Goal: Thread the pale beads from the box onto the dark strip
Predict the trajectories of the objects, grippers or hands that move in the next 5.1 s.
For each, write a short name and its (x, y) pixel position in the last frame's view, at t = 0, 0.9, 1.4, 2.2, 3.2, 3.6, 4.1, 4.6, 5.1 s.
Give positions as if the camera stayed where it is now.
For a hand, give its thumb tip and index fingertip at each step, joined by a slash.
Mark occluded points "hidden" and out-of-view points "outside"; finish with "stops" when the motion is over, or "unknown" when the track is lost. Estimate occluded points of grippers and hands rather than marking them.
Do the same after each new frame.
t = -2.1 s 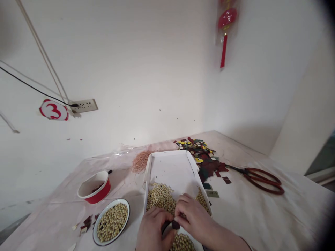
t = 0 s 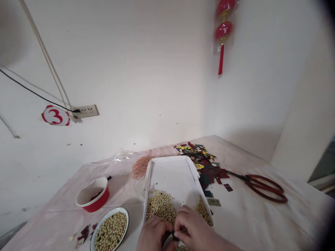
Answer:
left hand: (172, 243)/(173, 236) (172, 245)/(174, 237) (177, 247)/(176, 236) (178, 245)/(179, 237) (180, 245)/(178, 235) stops
right hand: (178, 236)/(177, 235) (178, 237)/(177, 236) (180, 234)/(180, 236) (192, 220)/(191, 222) (179, 233)/(182, 237) (180, 233)/(182, 236) (182, 237)/(182, 239) (185, 239)/(181, 241) (184, 236)/(183, 239)

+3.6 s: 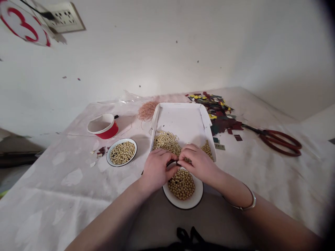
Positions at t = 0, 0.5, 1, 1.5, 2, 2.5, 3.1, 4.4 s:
right hand: (180, 160)/(181, 162) (181, 163)/(182, 164) (184, 164)/(181, 165) (184, 163)/(183, 164) (191, 150)/(189, 146) (192, 154)/(191, 156) (180, 165)/(181, 164) (182, 162)/(187, 161)

